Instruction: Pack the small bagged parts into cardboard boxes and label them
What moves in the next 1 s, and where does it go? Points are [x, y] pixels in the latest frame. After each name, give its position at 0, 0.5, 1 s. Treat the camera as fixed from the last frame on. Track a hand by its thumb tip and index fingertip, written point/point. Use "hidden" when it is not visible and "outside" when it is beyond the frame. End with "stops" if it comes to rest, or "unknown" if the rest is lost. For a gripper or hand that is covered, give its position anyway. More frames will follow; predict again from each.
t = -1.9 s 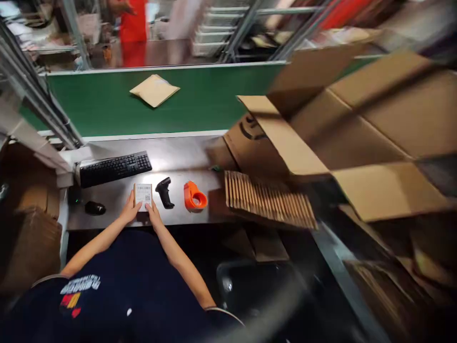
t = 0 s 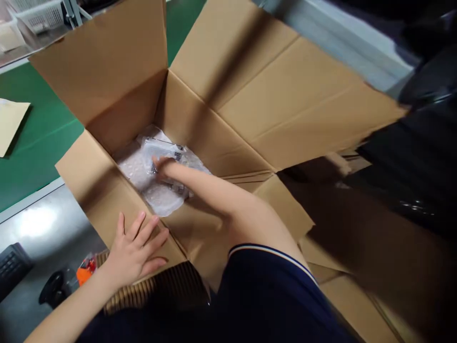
bagged black remote control: [156, 164] [163, 170] [154, 167]
left hand: [163, 258]/[167, 233] [167, 253]/[170, 228] [164, 248]/[167, 221]
right hand: [150, 168]/[152, 161] [161, 172]/[164, 173] [158, 152]/[162, 158]

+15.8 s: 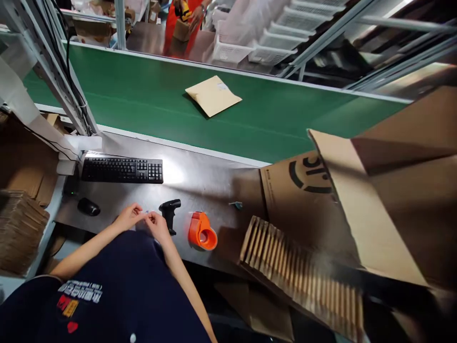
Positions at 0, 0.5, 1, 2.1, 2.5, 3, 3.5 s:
small clear parts bag: [143, 215] [145, 216] [144, 213] [131, 199] stops
small white label: hidden hidden hidden [157, 206] [153, 204] [150, 210] [149, 217]
left hand: [146, 217]/[143, 213] [143, 217]/[140, 221] [141, 215]/[140, 220] [133, 205]/[130, 197] [151, 204]/[151, 198] [150, 212]/[147, 207] [149, 215]/[140, 215]
right hand: [144, 216]/[146, 221] [146, 218]/[148, 225] [150, 219]/[143, 214] [159, 207]/[164, 206] [156, 204]/[156, 200] [152, 212]/[152, 206] [151, 219]/[149, 217]

